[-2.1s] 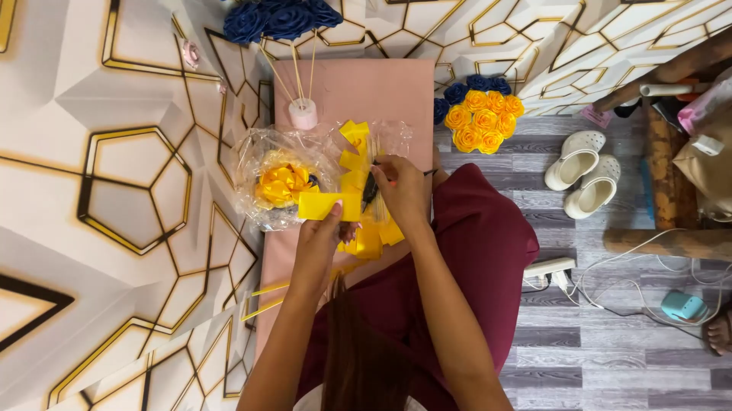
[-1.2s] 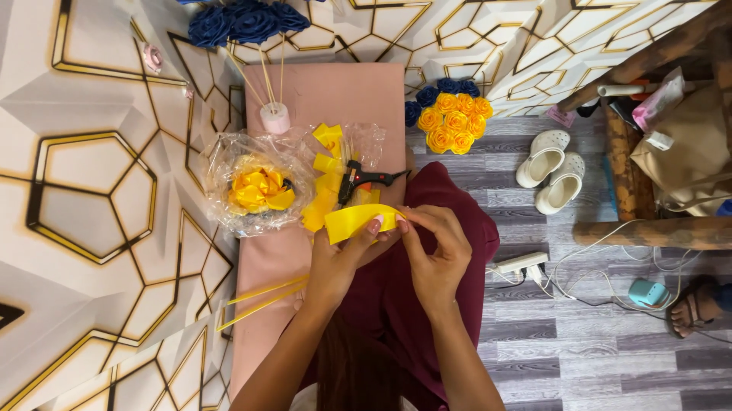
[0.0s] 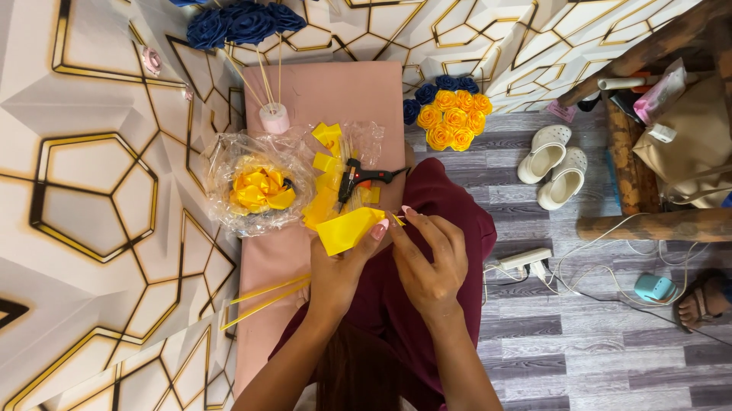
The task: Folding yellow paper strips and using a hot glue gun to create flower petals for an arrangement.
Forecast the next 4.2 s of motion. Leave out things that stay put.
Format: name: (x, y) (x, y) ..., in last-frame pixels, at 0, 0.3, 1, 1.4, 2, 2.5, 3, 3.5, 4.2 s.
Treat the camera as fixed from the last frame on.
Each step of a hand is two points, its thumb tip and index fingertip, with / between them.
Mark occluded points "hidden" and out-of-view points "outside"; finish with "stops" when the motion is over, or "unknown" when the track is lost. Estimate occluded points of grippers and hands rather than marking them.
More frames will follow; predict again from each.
yellow ribbon strip: (352, 228) (351, 225) (350, 228) (350, 228) (354, 228) (357, 225) (380, 227) (380, 240) (381, 255)
left hand: (390, 222)/(378, 211) (373, 228)/(362, 214) (373, 235)/(358, 218) (381, 223)/(366, 218) (391, 229)/(375, 222) (391, 233)/(379, 226) (374, 226)/(383, 222) (370, 229)/(375, 224) (376, 233)/(388, 225)
right hand: (401, 222)/(392, 218) (428, 225)/(420, 209) (396, 231)/(392, 232) (395, 227)/(394, 226) (399, 225)/(399, 227) (404, 227)/(402, 229) (403, 232)/(405, 228) (391, 236)/(394, 208) (398, 238)/(393, 237)

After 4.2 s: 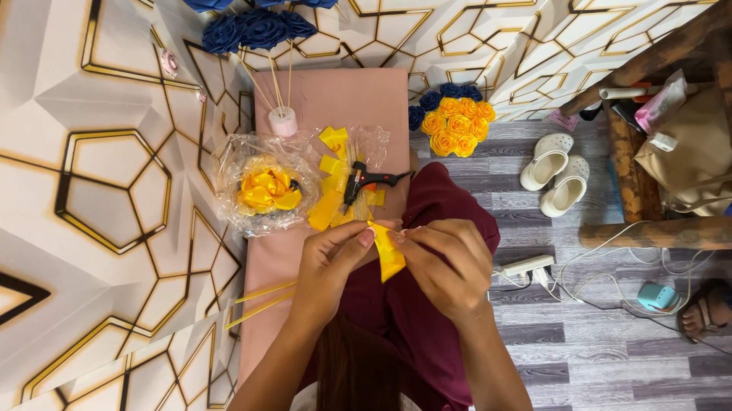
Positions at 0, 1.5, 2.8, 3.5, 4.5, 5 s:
yellow ribbon strip: (388, 250) (377, 266) (373, 273) (383, 240) (322, 207) (300, 190)
black hot glue gun: (364, 179) (364, 179) (364, 179) (364, 179) (356, 180) (364, 139)
left hand: (383, 229)/(394, 223) (378, 238)/(390, 236) (376, 235)/(386, 236) (368, 219)/(380, 215) (321, 215)/(318, 208) (305, 206)/(295, 196)
right hand: (405, 234)/(400, 232) (398, 272)/(376, 254) (386, 285)/(374, 263) (392, 249)/(396, 219) (366, 193)/(372, 163) (362, 154)/(379, 144)

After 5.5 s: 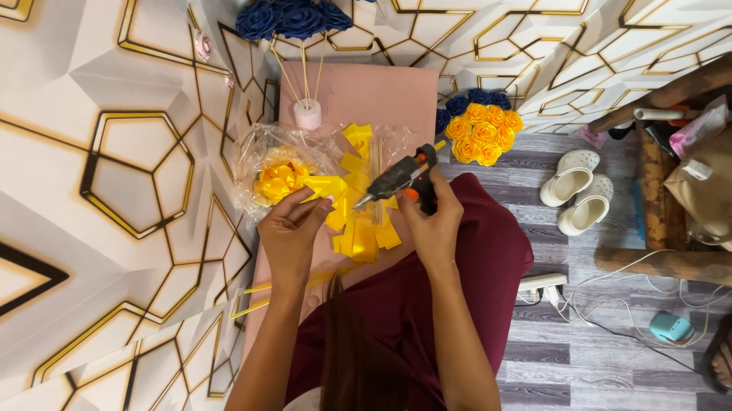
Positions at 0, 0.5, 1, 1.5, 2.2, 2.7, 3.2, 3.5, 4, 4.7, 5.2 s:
yellow ribbon strip: (326, 187) (333, 187) (334, 187) (334, 188) (336, 189) (344, 190) (346, 192) (346, 192) (340, 191) (319, 188) (370, 211)
black hot glue gun: (403, 177) (401, 179) (398, 179) (398, 179) (398, 185) (408, 181) (406, 181) (405, 181) (403, 185) (383, 177) (395, 177)
left hand: (331, 203)/(314, 186) (336, 202)/(322, 186) (340, 202)/(324, 185) (337, 202)/(321, 186) (338, 204)/(323, 187) (351, 210)/(340, 195) (353, 213)/(344, 197) (355, 215)/(345, 197) (341, 209)/(335, 196) (317, 203)/(305, 187) (360, 217)/(354, 198)
right hand: (396, 192)/(415, 171) (400, 192)/(421, 175) (401, 193)/(422, 177) (402, 194)/(422, 177) (404, 190)/(424, 177) (414, 189)/(434, 178) (413, 191)/(431, 181) (412, 191)/(430, 182) (410, 189)/(431, 179) (388, 187)/(401, 163) (386, 247)/(385, 232)

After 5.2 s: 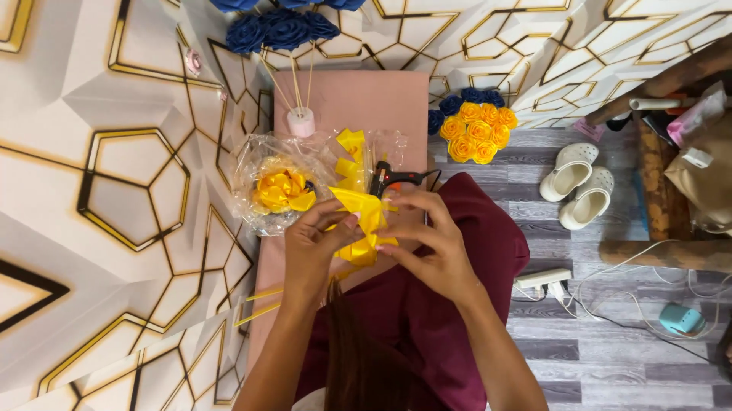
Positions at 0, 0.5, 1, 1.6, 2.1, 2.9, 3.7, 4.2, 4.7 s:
yellow ribbon strip: (363, 212) (398, 223) (410, 227) (396, 225) (392, 225) (418, 250) (408, 251) (398, 243) (395, 247)
left hand: (353, 219)/(347, 201) (391, 237)/(383, 212) (404, 260)/(395, 221) (395, 260)/(382, 223) (388, 256)/(380, 226) (414, 274)/(401, 209) (406, 241)/(417, 224) (395, 241)/(405, 228) (390, 245)/(402, 231)
right hand: (378, 246)/(376, 232) (410, 253)/(412, 253) (424, 260)/(427, 254) (410, 252)/(421, 248) (404, 247)/(416, 243) (431, 238)/(418, 227) (418, 239)/(415, 241) (411, 242)/(414, 222) (408, 242)/(409, 224)

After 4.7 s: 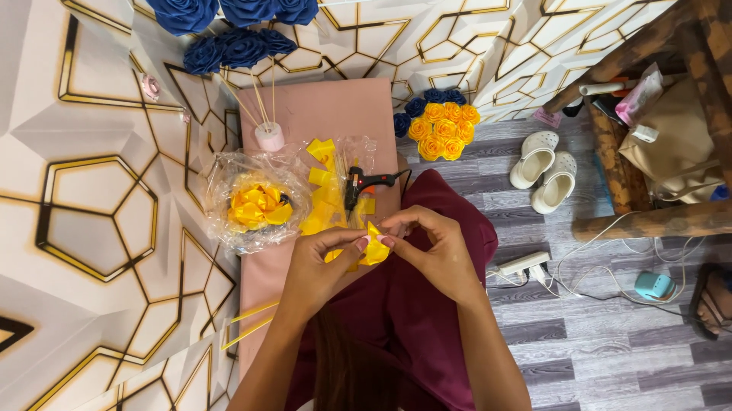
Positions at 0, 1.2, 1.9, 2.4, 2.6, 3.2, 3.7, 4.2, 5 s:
yellow ribbon strip: (369, 248) (373, 263) (368, 267) (365, 262) (366, 261) (375, 255) (379, 262) (348, 242) hidden
left hand: (364, 247)/(375, 232) (362, 246)/(371, 238) (359, 256)/(366, 240) (362, 257)/(368, 238) (364, 258)/(369, 234) (372, 250)/(373, 240) (375, 249)/(379, 246) (346, 238)/(349, 232) (306, 225)/(300, 253)
right hand: (381, 242)/(380, 224) (381, 249)/(377, 242) (378, 251)/(371, 248) (391, 247)/(384, 230) (377, 247)/(375, 239) (382, 245)/(384, 238) (387, 243)/(389, 236) (411, 221)/(409, 221) (463, 300)/(483, 267)

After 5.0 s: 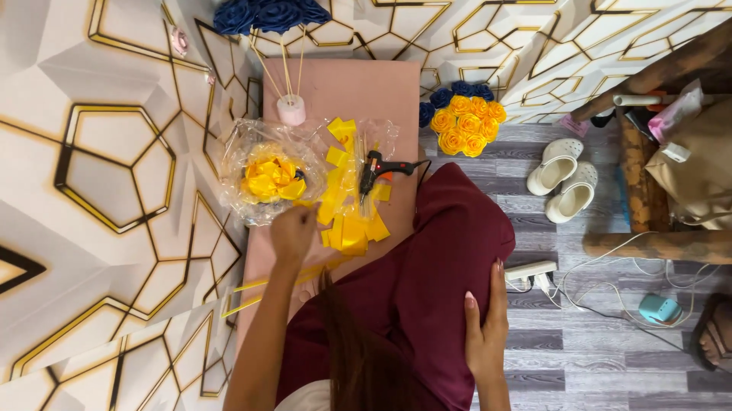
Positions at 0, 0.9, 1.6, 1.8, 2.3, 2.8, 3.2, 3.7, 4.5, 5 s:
black hot glue gun: (379, 169) (379, 169) (379, 169) (379, 169) (379, 169) (379, 169) (379, 169) (369, 168) (371, 167) (424, 117)
left hand: (318, 204)/(310, 230) (351, 152)/(343, 148) (260, 180)/(254, 192) (272, 176)/(246, 159) (245, 257)/(238, 242) (256, 319)/(235, 325) (327, 241)/(321, 224) (340, 153)/(326, 159) (341, 156)/(338, 152) (341, 157)/(336, 159)
right hand: (472, 296)/(496, 265) (471, 318)/(496, 292) (469, 322)/(494, 293) (468, 326)/(494, 299) (465, 319)/(494, 290) (485, 315)/(512, 290) (457, 223)/(456, 216) (383, 180)/(388, 163) (387, 167)/(389, 155) (411, 131)/(422, 138)

